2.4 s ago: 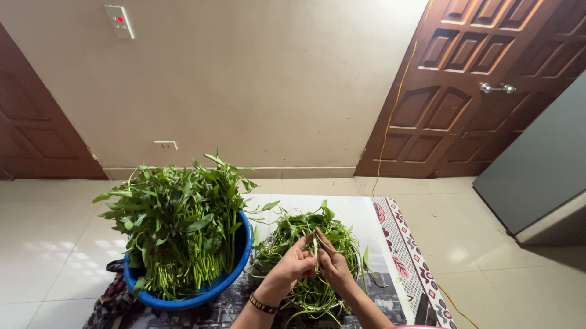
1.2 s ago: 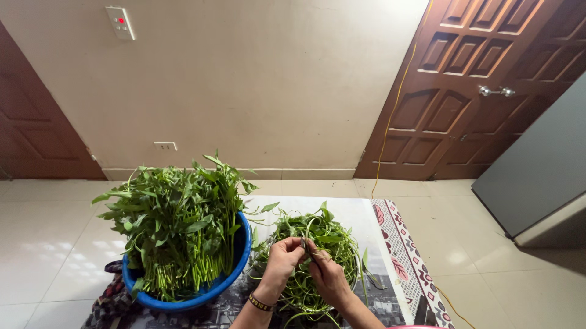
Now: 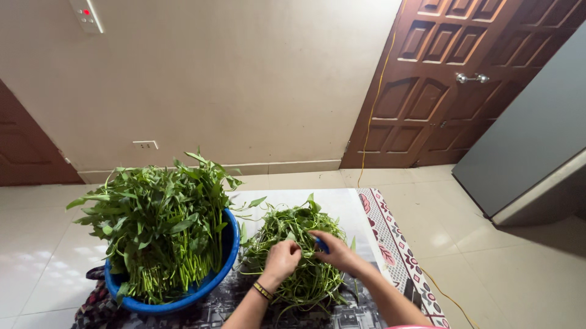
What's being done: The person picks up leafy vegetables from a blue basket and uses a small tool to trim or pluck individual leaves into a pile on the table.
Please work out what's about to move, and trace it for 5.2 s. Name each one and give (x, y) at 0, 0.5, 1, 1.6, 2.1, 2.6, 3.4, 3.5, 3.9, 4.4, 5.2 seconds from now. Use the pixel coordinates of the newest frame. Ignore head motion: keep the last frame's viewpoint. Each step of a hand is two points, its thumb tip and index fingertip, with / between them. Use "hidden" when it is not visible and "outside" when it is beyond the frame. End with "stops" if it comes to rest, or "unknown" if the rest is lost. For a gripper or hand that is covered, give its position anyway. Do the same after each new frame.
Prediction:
blue utility knife: (320, 244) (320, 244) (306, 257) (315, 273) (353, 245) (328, 222) (309, 261) (308, 263) (309, 259) (315, 264) (306, 261)
long water spinach stem: hidden hidden hidden hidden (295, 240) (313, 257) (300, 253) (300, 256) stops
left hand: (299, 249)/(299, 250) (300, 251)/(303, 252) (299, 248)/(303, 243) (297, 243)/(294, 228) (291, 243)/(291, 240) (307, 261)/(310, 269) (299, 258)/(301, 246) (302, 257)/(305, 248) (306, 268)/(305, 244) (302, 276)/(304, 246) (301, 254)/(302, 244)
right hand: (313, 255)/(308, 231) (311, 241)/(315, 219) (310, 264)/(305, 239) (311, 257)/(304, 248) (350, 251)/(348, 236) (317, 223)/(317, 202) (313, 265)/(308, 242) (312, 269)/(306, 246) (313, 263)/(308, 243) (310, 245)/(304, 230) (309, 263)/(306, 241)

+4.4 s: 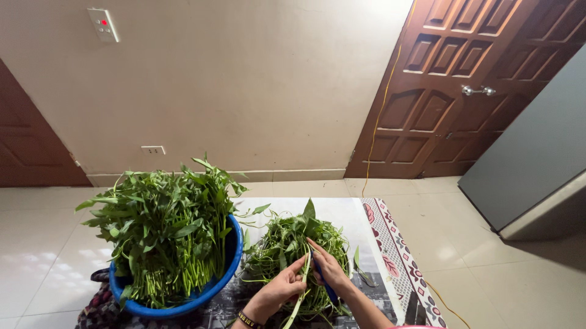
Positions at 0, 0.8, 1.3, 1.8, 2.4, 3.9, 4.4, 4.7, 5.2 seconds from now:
blue utility knife: (320, 273) (311, 270) (316, 275) (311, 264) (320, 271) (320, 265) (320, 264) (324, 256) (323, 266)
long water spinach stem: (307, 268) (305, 268) (308, 267) (307, 266) (301, 248) (312, 242) (314, 243) (317, 249) (302, 239)
left hand: (306, 285)/(309, 255) (305, 263)/(307, 253) (307, 276)/(309, 246) (306, 267)/(307, 244) (301, 254)/(298, 236) (303, 277)/(308, 246) (306, 275)/(311, 249) (305, 284)/(314, 258) (305, 258)/(307, 258)
right hand: (315, 254)/(309, 239) (314, 272)/(311, 250) (318, 262)/(315, 244) (313, 270)/(313, 247) (320, 258)/(305, 247) (320, 268)/(320, 246) (319, 265)/(320, 241) (322, 256)/(323, 234) (322, 259)/(322, 239)

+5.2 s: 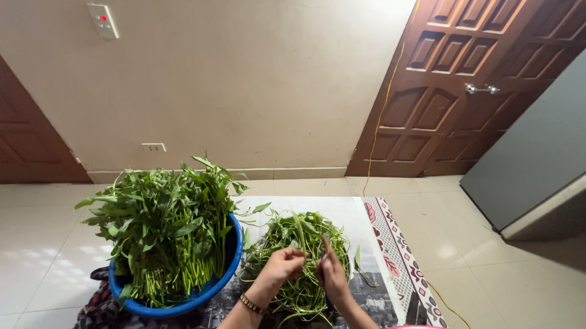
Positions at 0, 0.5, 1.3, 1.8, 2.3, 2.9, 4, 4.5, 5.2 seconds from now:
blue utility knife: (322, 267) (312, 264) (316, 277) (311, 264) (310, 259) (304, 261) (320, 278) (323, 274) (307, 283)
long water spinach stem: (301, 239) (304, 239) (309, 256) (298, 235) (301, 238) (300, 248) hidden hidden hidden
leafy water spinach stalk: hidden hidden hidden hidden hidden hidden (213, 223) (245, 243) (295, 238)
left hand: (305, 259)/(307, 258) (304, 254)/(309, 250) (303, 285)/(315, 251) (298, 246)/(302, 243) (300, 258)/(304, 244) (303, 263)/(302, 255) (215, 232)/(213, 235) (300, 265)/(300, 260) (294, 248)/(297, 249)
right hand: (322, 259)/(321, 239) (314, 273)/(312, 249) (316, 258)/(313, 244) (311, 268)/(309, 246) (309, 263)/(308, 240) (312, 270)/(306, 250) (316, 254)/(311, 242) (321, 256)/(307, 257) (311, 295)/(303, 268)

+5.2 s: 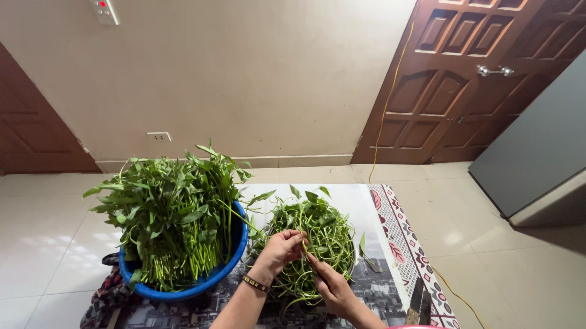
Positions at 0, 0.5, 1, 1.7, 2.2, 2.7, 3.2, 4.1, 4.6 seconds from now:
blue utility knife: (314, 268) (315, 270) (314, 266) (313, 262) (318, 258) (324, 254) (327, 263) (320, 253) (321, 250)
leafy water spinach stalk: (301, 224) (304, 224) (310, 230) (307, 232) (310, 233) (314, 240) (306, 235) (314, 231) (311, 234)
left hand: (301, 234)/(303, 235) (302, 241)/(307, 236) (305, 246)/(310, 246) (303, 250)/(307, 249) (309, 258)/(312, 245) (312, 269)/(312, 239) (304, 251)/(304, 236) (311, 253)/(314, 240) (313, 249)/(317, 241)
right hand: (317, 279)/(310, 253) (316, 279)/(310, 252) (316, 275)/(312, 248) (314, 272)/(310, 245) (317, 256)/(313, 234) (320, 245)/(316, 228) (325, 244)/(322, 234) (319, 254)/(317, 233) (321, 248)/(317, 230)

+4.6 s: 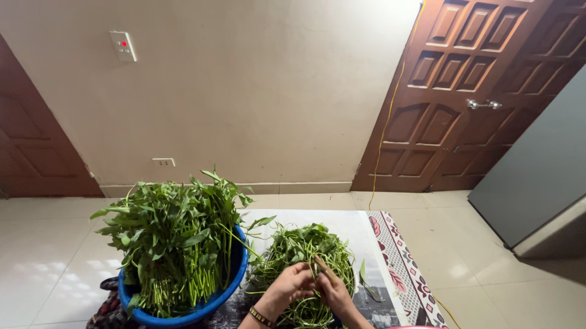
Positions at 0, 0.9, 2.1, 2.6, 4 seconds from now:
blue utility knife: (320, 277) (321, 284) (327, 290) (313, 288) (323, 280)
leafy water spinach stalk: hidden hidden (305, 248) (311, 243) (317, 253)
left hand: (313, 275)/(317, 268) (311, 284)/(310, 259) (300, 262)/(303, 258) (303, 261)/(306, 260) (314, 282)/(318, 263)
right hand: (320, 275)/(316, 256) (318, 271)/(314, 254) (326, 280)/(325, 258) (319, 300)/(310, 274) (321, 280)/(321, 257)

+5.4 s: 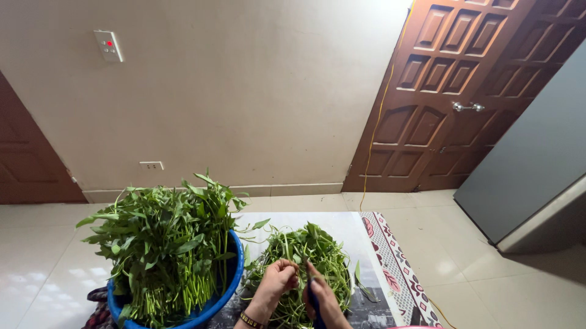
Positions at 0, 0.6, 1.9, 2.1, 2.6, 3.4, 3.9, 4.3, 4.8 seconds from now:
blue utility knife: (312, 292) (305, 286) (341, 250) (337, 268) (334, 265) (322, 282) (331, 292) (333, 289) (336, 287)
thin water spinach stem: hidden hidden hidden (308, 263) (320, 251) (314, 255) (320, 268) (310, 268) hidden
left hand: (294, 268)/(295, 268) (295, 268)/(300, 263) (307, 263)/(298, 235) (306, 273)/(307, 268) (321, 281)/(321, 286) (314, 279)/(317, 270) (318, 298)/(315, 265) (309, 280)/(307, 261) (307, 290)/(307, 289)
right hand: (314, 283)/(310, 265) (303, 291)/(301, 268) (334, 255)/(336, 231) (333, 272)/(332, 243) (326, 270)/(329, 240) (323, 289)/(319, 265) (328, 274)/(323, 256) (329, 274)/(317, 266) (333, 267)/(320, 262)

